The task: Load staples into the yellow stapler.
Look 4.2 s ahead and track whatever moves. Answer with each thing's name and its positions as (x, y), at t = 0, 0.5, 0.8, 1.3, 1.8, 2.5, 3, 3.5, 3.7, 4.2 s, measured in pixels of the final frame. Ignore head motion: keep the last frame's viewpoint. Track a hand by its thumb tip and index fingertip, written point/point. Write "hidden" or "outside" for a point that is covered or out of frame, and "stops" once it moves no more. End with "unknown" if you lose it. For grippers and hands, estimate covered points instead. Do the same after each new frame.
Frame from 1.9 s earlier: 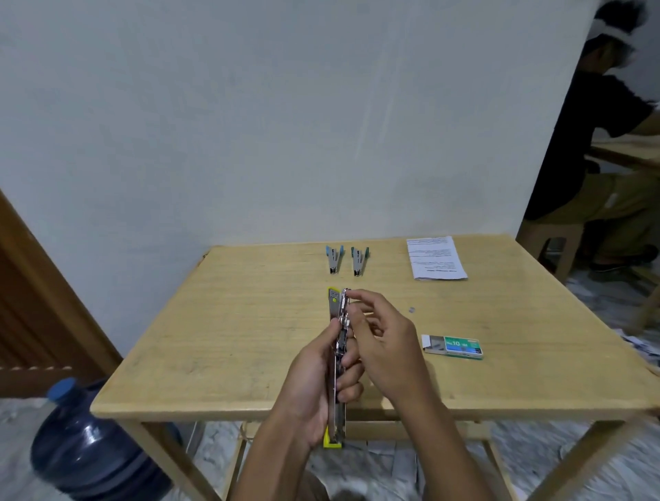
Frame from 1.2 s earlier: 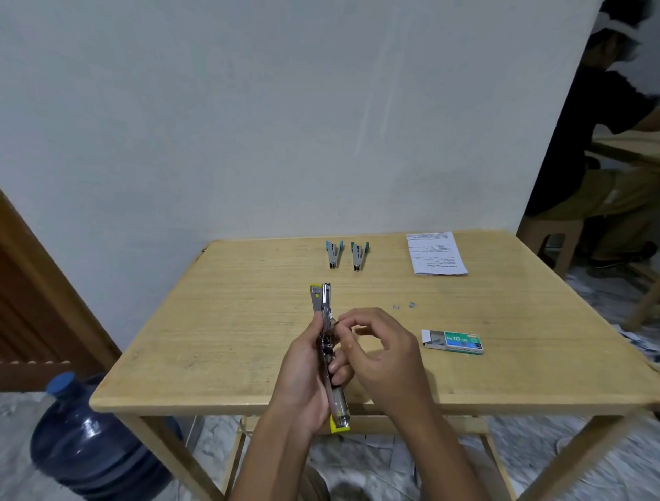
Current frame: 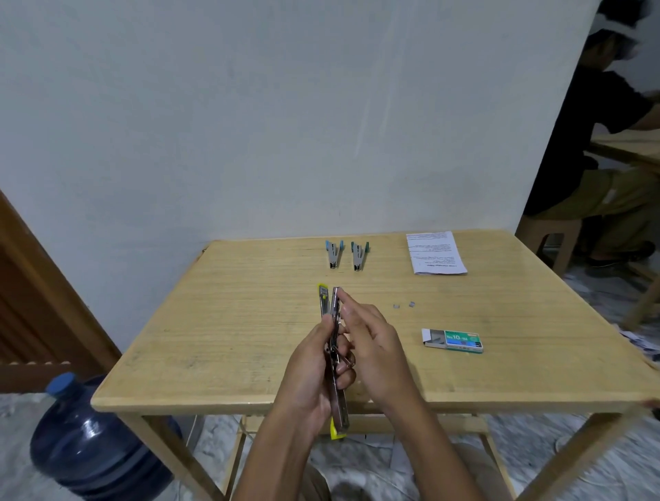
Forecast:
silver staple strip: hidden hidden hidden hidden hidden hidden (435, 314) (353, 323) (341, 323) (338, 323)
left hand: (333, 314)/(347, 332) (329, 314)/(344, 331) (335, 317)/(347, 338) (335, 322)/(345, 343) (334, 313)/(338, 327) (336, 312)/(336, 332) (337, 313)/(337, 333) (339, 314)/(339, 341) (339, 314)/(336, 345) (339, 312)/(347, 330)
right hand: (342, 307)/(331, 288) (342, 317)/(320, 325) (372, 308)/(346, 303) (398, 304)/(388, 293) (401, 287)/(387, 292) (435, 336)/(432, 343) (436, 310)/(431, 314) (354, 322)/(345, 318) (344, 325)/(334, 320) (339, 320)/(333, 315)

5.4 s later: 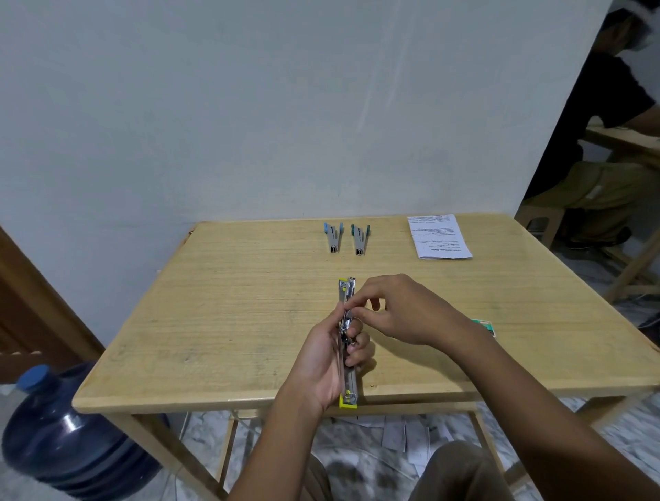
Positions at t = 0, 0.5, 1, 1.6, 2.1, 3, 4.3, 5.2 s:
left hand: (349, 302)/(355, 324) (350, 302)/(360, 317) (349, 300)/(373, 303) (345, 299)/(352, 328) (345, 299)/(350, 332) (345, 300)/(352, 329) (344, 299)/(350, 331) (349, 300)/(349, 334)
right hand: (349, 309)/(341, 309) (350, 310)/(340, 310) (352, 302)/(350, 296) (355, 309)/(353, 300) (353, 305)/(346, 287) (350, 305)/(347, 299) (346, 294)/(346, 285) (346, 292)/(350, 286)

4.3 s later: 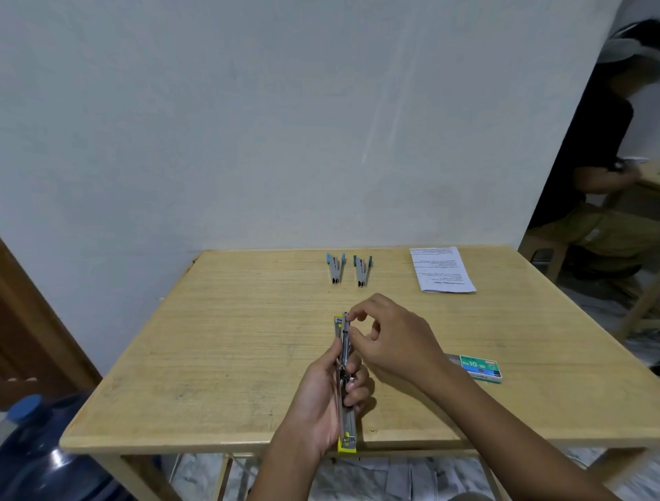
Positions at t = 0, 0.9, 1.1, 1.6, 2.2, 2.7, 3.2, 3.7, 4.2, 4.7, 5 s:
left hand: (345, 335)/(350, 370) (350, 336)/(348, 373) (347, 336)/(347, 372) (347, 336)/(364, 343) (348, 336)/(347, 370) (346, 335)/(347, 372) (348, 336)/(350, 372) (348, 337)/(349, 370) (351, 338)/(353, 370) (339, 336)/(359, 339) (343, 337)/(363, 353)
right hand: (347, 329)/(347, 320) (346, 328)/(351, 321) (347, 328)/(348, 319) (341, 339)/(344, 320) (345, 324)/(344, 327) (350, 325)/(345, 336) (353, 323)/(348, 330) (349, 314)/(347, 326) (354, 321)/(350, 329) (350, 385)/(347, 373) (351, 350)/(347, 344)

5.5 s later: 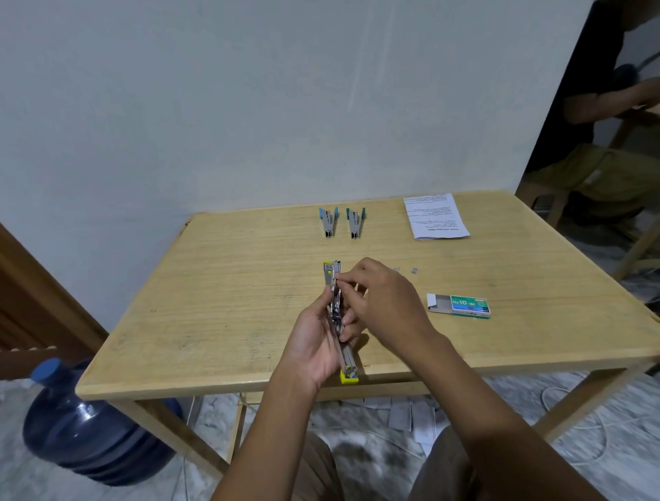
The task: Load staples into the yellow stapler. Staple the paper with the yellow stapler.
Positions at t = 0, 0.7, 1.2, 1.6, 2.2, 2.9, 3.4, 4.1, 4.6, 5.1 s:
yellow stapler: (339, 322) (340, 322) (335, 315) (356, 289) (359, 290) (439, 259) (515, 234) (512, 213) (458, 222) (419, 257)
printed white paper: (435, 217) (435, 217) (435, 217) (435, 217) (435, 217) (435, 217) (436, 216) (442, 208) (387, 219) (367, 245)
left hand: (336, 284)/(355, 295) (336, 284)/(361, 295) (324, 283)/(343, 282) (352, 290)/(374, 291) (356, 296)/(377, 296) (370, 278)/(386, 291) (430, 214)/(402, 221) (424, 205)/(427, 206) (364, 219)/(371, 211) (350, 185)/(373, 218)
right hand: (339, 282)/(334, 276) (341, 275)/(333, 268) (351, 385)/(333, 332) (370, 273)/(362, 266) (362, 252)/(353, 273) (440, 210)/(424, 229) (515, 186)/(495, 218) (484, 195)/(482, 206) (413, 219)/(416, 214) (443, 254)/(405, 242)

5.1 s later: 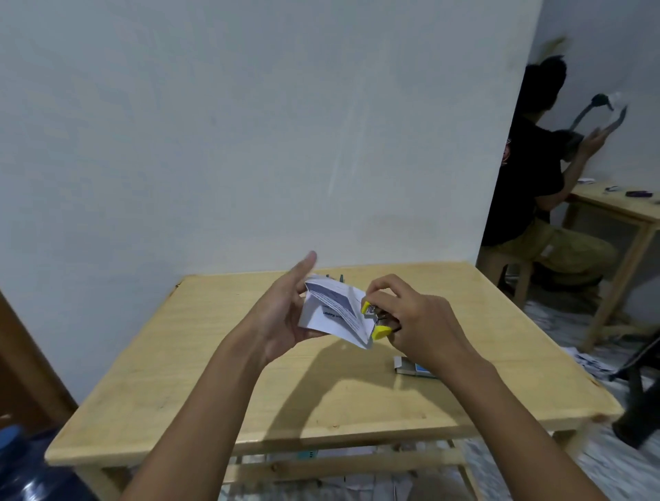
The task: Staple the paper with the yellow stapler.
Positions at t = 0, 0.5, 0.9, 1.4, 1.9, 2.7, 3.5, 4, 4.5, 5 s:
yellow stapler: (379, 322) (404, 302) (400, 309) (397, 316) (384, 339) (366, 354) (375, 358) (380, 356) (416, 326) (402, 284)
printed white paper: (336, 311) (345, 304) (336, 295) (334, 285) (324, 288) (328, 297) (337, 303) (335, 305) (369, 310) (374, 281)
left hand: (321, 262)/(341, 289) (330, 290)/(338, 275) (323, 293)/(327, 288) (336, 300)/(341, 298) (327, 301)/(327, 297) (328, 311)/(328, 306) (337, 317)/(342, 313) (336, 318)/(340, 317) (341, 329)/(317, 319) (328, 351)/(294, 342)
right hand: (400, 320)/(368, 308) (371, 300)/(376, 311) (368, 300)/(369, 300) (363, 297)/(366, 301) (369, 303)/(358, 324) (357, 306)/(339, 326) (354, 317)/(342, 315) (357, 306)/(345, 319) (390, 309)/(394, 317) (390, 283)/(395, 284)

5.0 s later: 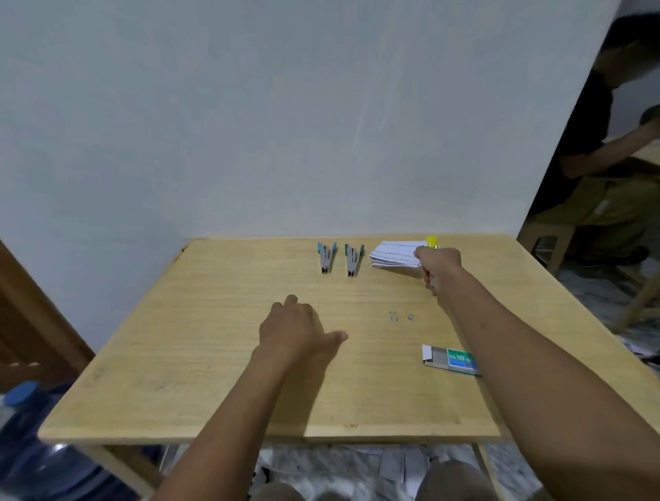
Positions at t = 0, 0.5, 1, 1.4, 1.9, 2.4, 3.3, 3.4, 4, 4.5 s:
yellow stapler: (431, 258) (417, 258) (315, 285) (301, 270) (293, 261) (295, 256) stops
left hand: (345, 333)/(308, 319) (346, 331)/(311, 320) (294, 328)/(264, 315) (291, 328)/(262, 312) (293, 329)/(265, 317) (292, 326)/(262, 316) (437, 360)/(429, 346) (442, 361)/(435, 346) (428, 320)/(415, 317) (405, 337)/(410, 343)
right hand: (418, 257)/(423, 258) (406, 261)/(411, 266) (312, 291)/(320, 293) (292, 273)/(308, 279) (289, 272)/(294, 271) (284, 270)/(289, 265) (465, 366)/(465, 344) (464, 366)/(464, 343) (460, 363)/(458, 338) (453, 363)/(451, 338)

